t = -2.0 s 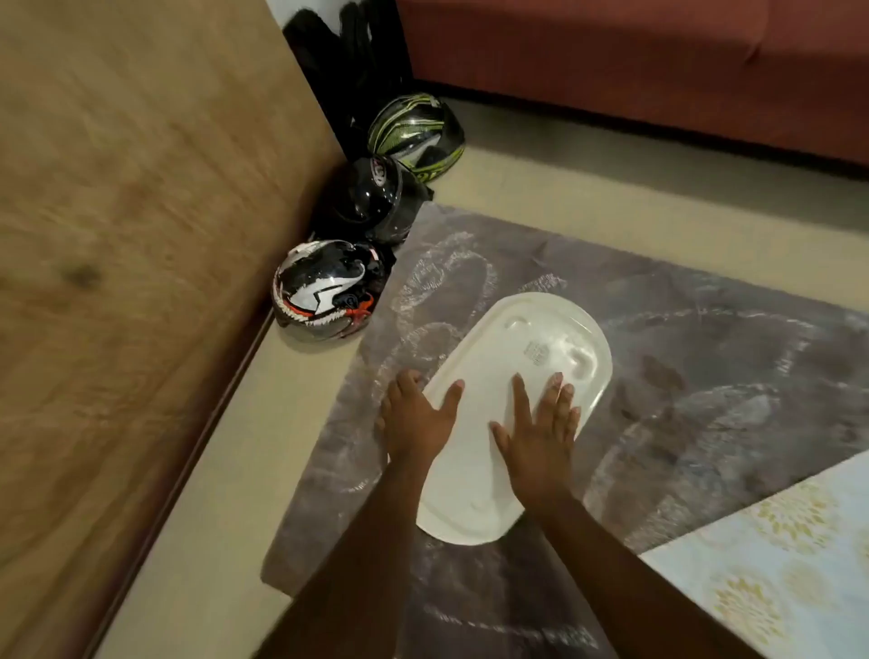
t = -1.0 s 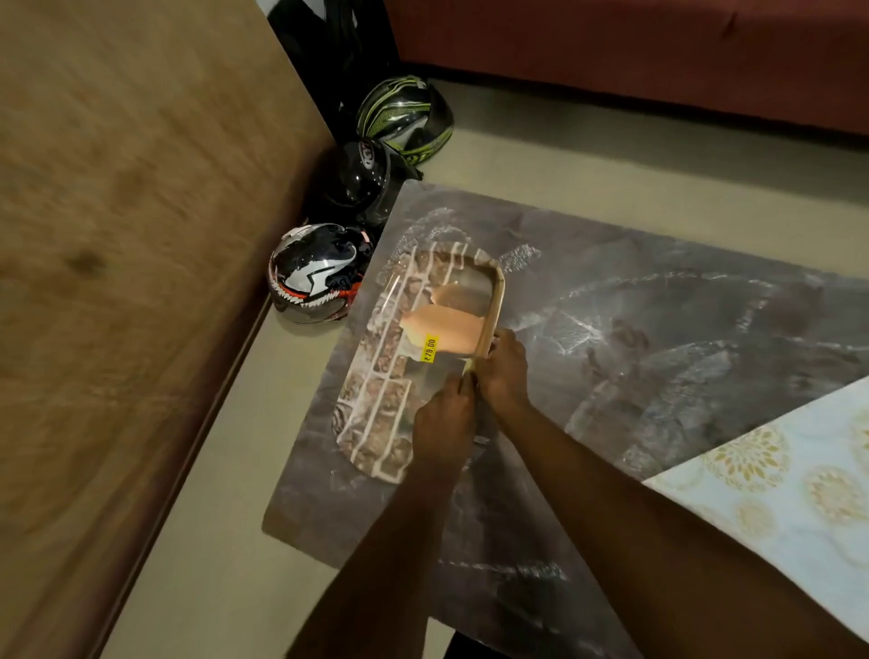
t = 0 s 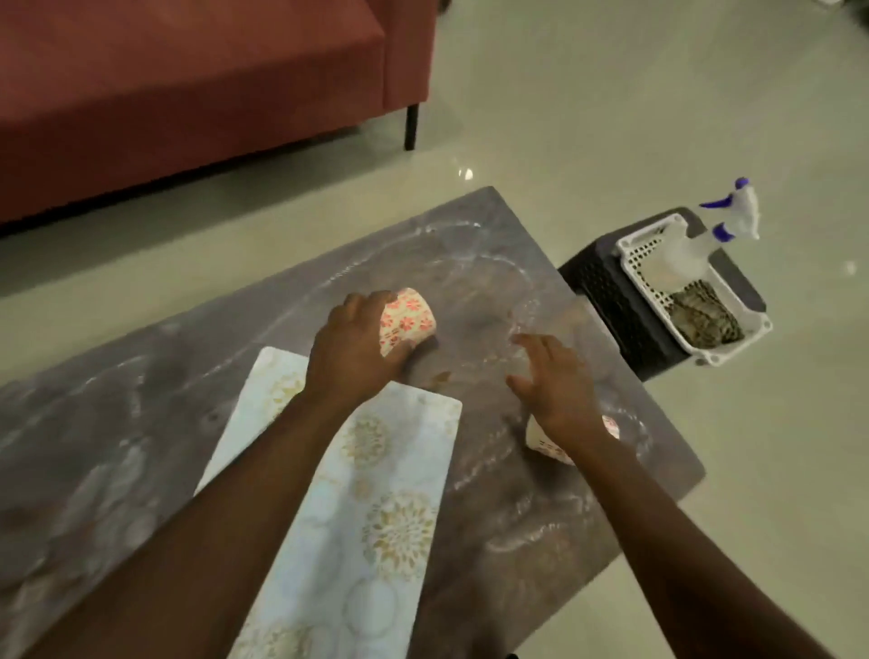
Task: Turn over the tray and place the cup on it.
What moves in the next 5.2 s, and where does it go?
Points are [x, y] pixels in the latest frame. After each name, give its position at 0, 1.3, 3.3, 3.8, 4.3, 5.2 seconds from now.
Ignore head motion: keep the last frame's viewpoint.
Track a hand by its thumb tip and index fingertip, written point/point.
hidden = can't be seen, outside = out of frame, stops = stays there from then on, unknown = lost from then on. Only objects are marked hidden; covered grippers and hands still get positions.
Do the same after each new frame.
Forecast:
red floral mug: [401, 322] [74, 523] outside stops
red floral mug: [568, 438] [221, 460] outside stops
white placemat with gold patterns: [333, 510] [333, 510] [333, 510] [331, 532] [230, 550] [35, 655]
left hand: [409, 343]/[389, 294] [116, 520]/[42, 481] [104, 558]/[70, 519] [218, 511]/[180, 509] [21, 614]/[27, 629] outside
right hand: [506, 377]/[516, 338] [199, 509]/[184, 409] [113, 557]/[146, 492] [268, 561]/[279, 509] [129, 623]/[128, 560] outside

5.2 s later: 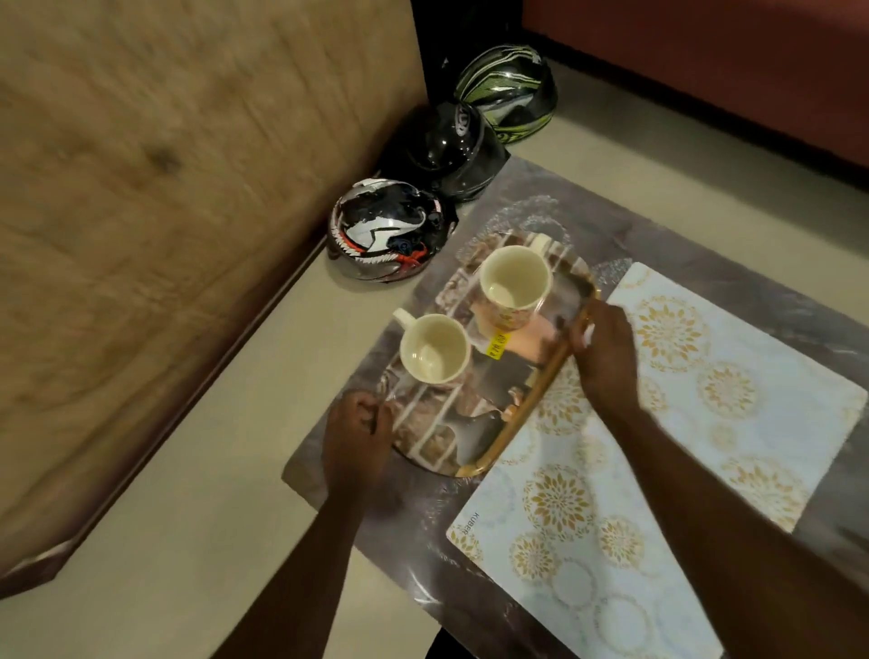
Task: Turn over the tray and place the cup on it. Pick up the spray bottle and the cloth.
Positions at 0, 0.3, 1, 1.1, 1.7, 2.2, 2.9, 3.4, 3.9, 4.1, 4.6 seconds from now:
oval printed serving tray: [486, 353] [480, 353] [520, 374] [566, 403] [679, 472] [673, 469] [558, 399] [521, 390] [521, 390] [521, 390] hidden
white placemat with gold patterns: [649, 469] [649, 469] [649, 469] [649, 469] [649, 469] [654, 485] [541, 409] [508, 402] stops
left hand: [383, 406]/[377, 410] [394, 385]/[378, 381] [410, 387]/[404, 394] [468, 418]/[454, 423] [568, 490]/[554, 498] [557, 417]/[529, 400] [442, 338]/[435, 344] [465, 299]/[454, 284] outside unknown
right hand: [575, 320]/[583, 314] [573, 280]/[584, 257] [639, 304]/[640, 299] [697, 340]/[697, 336] [801, 405]/[799, 387] [778, 457]/[817, 443] [616, 419]/[652, 394] [651, 382]/[678, 359] outside unknown

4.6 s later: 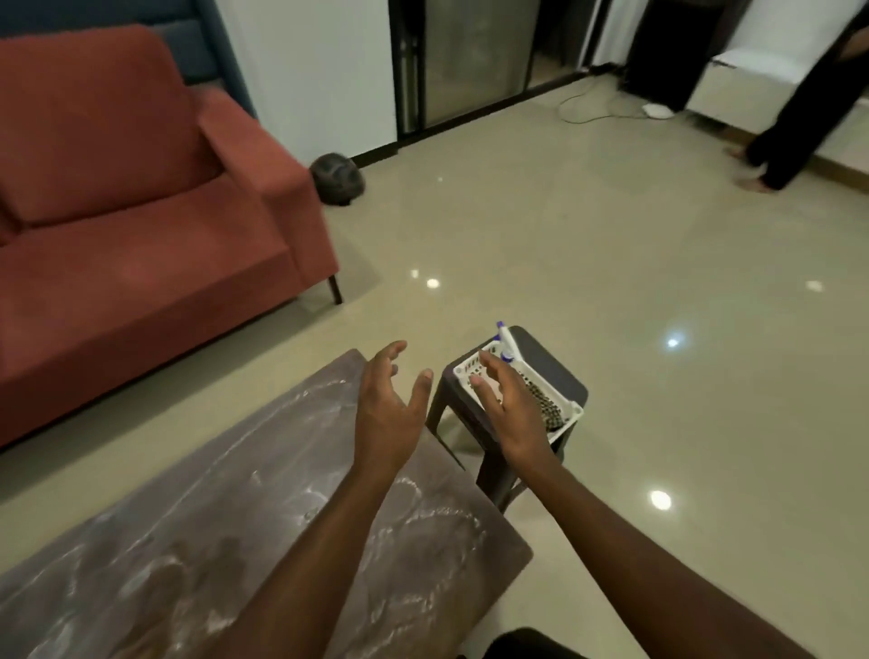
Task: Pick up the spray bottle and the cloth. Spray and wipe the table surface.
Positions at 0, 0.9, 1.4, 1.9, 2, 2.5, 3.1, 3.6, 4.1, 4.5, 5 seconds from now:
white spray bottle with blue trigger: [505, 356] [505, 356] [498, 372] [419, 465] [387, 477] [315, 479] [302, 470] [293, 466] [283, 486] [273, 512] [302, 532]
checkered brown cloth: [543, 405] [514, 447] [518, 448] [445, 446] [429, 463] [403, 446] [364, 437] [374, 379] [337, 417] [340, 453] [403, 440]
left hand: [427, 370]/[407, 340] [537, 364]/[501, 339] [512, 349]/[495, 343] [408, 407]/[411, 410] [379, 414]/[383, 421] [304, 405]/[310, 420] [306, 401]/[307, 417] [294, 399]/[299, 411] [278, 420]/[284, 433] [267, 442]/[275, 455] [299, 459]/[303, 470]
right hand: [472, 375]/[478, 351] [531, 420]/[531, 384] [535, 420]/[532, 394] [447, 430]/[444, 401] [425, 447]/[422, 415] [353, 428]/[369, 409] [328, 418]/[328, 399] [334, 370]/[341, 357] [303, 416]/[298, 404] [305, 447]/[297, 432] [360, 444]/[358, 423]

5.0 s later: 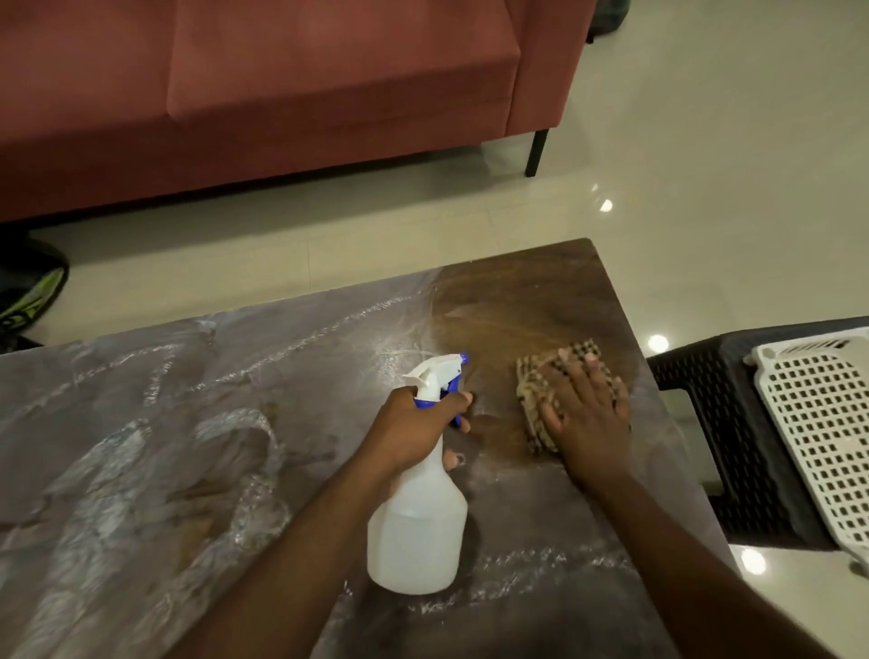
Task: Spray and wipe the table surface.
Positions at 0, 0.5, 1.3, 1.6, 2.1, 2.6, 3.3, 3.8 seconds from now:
white spray bottle with blue trigger: [420, 492] [473, 579] [516, 590] [503, 592] outside outside [262, 562] [226, 502]
checkered brown cloth: [563, 397] [651, 456] [592, 426] [610, 496] outside outside [501, 473] [360, 421]
left hand: [465, 394]/[461, 411] [535, 475]/[529, 499] [569, 485]/[562, 505] [553, 493]/[546, 512] [565, 574]/[561, 590] [456, 570]/[452, 610] [313, 464]/[310, 485] [278, 410]/[276, 434]
right hand: [546, 400]/[550, 365] [609, 449]/[622, 413] [568, 456]/[564, 417] [588, 508]/[588, 463] outside outside [451, 475]/[470, 440] [338, 430]/[352, 395]

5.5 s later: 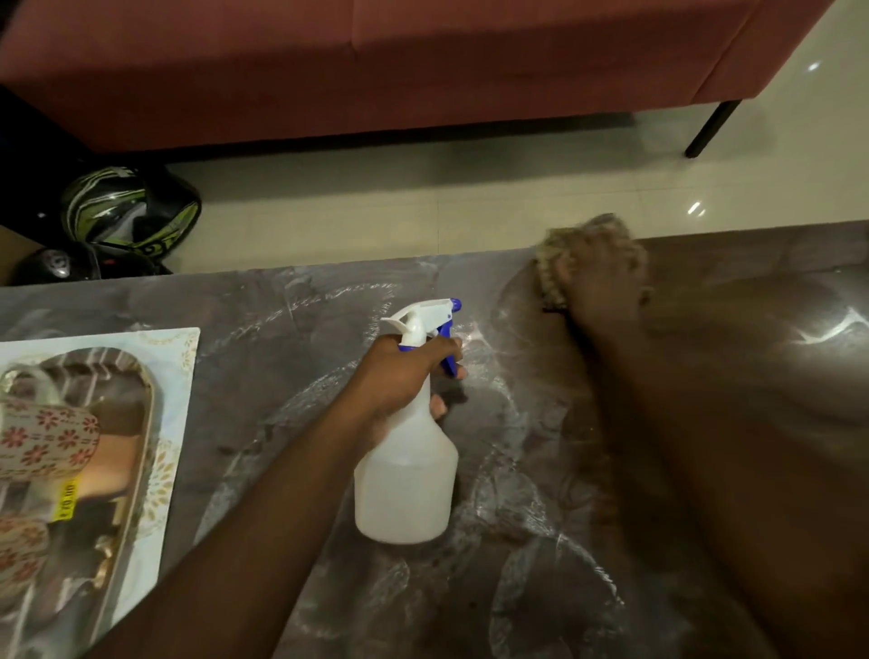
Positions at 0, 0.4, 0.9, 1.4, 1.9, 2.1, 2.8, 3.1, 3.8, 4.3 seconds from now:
white spray bottle with blue trigger: [407, 442] [377, 480] [351, 531] outside outside outside outside outside outside [245, 551]
checkered brown cloth: [591, 266] [566, 295] [469, 462] outside outside outside outside outside [465, 551] [417, 444]
left hand: [451, 343]/[456, 364] [417, 376]/[425, 402] [392, 404]/[388, 441] [414, 569]/[409, 599] outside outside outside outside [291, 553]/[285, 559] [307, 457]/[304, 456]
right hand: [535, 268]/[540, 244] [514, 314]/[517, 285] [453, 474]/[444, 430] outside/[539, 610] outside outside/[602, 653] outside outside/[365, 653] [429, 549]/[450, 500] [386, 442]/[410, 404]

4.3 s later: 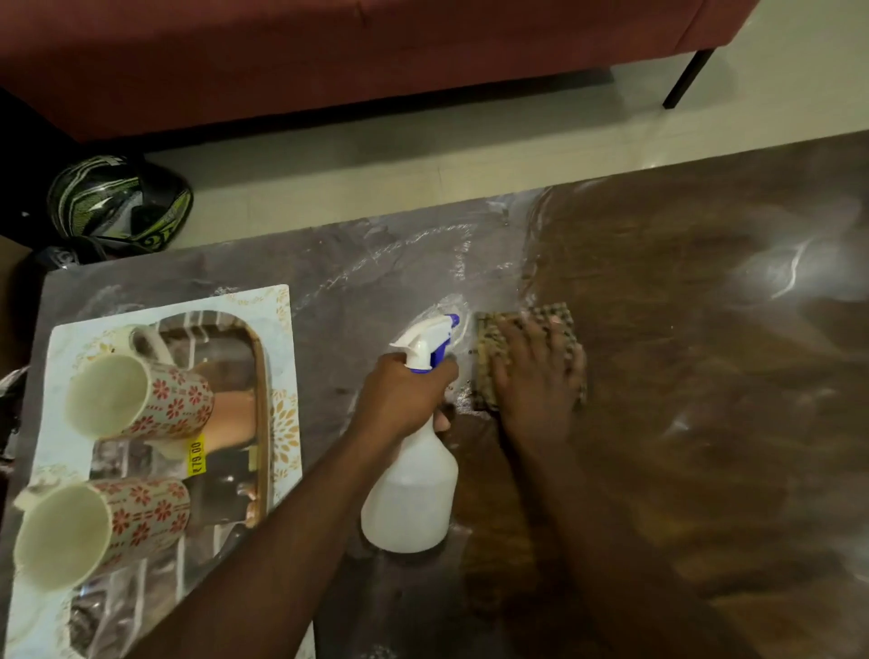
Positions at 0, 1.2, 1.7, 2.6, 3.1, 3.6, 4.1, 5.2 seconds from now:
white spray bottle with blue trigger: [413, 457] [396, 361] [363, 367] [323, 442] [317, 514] [323, 590] outside outside
checkered brown cloth: [527, 357] [555, 235] [458, 262] [414, 298] [420, 341] [396, 471] [407, 549] [431, 645]
left hand: [450, 370]/[447, 370] [413, 270]/[418, 283] [367, 274]/[372, 289] [328, 315]/[332, 342] [328, 387]/[335, 395] [328, 456]/[334, 447] [320, 566]/[327, 566] outside
right hand: [501, 358]/[510, 326] [537, 238]/[536, 214] [443, 255]/[433, 239] [395, 313]/[390, 290] [388, 372]/[387, 343] [371, 508]/[353, 468] [403, 578]/[383, 531] outside/[406, 605]

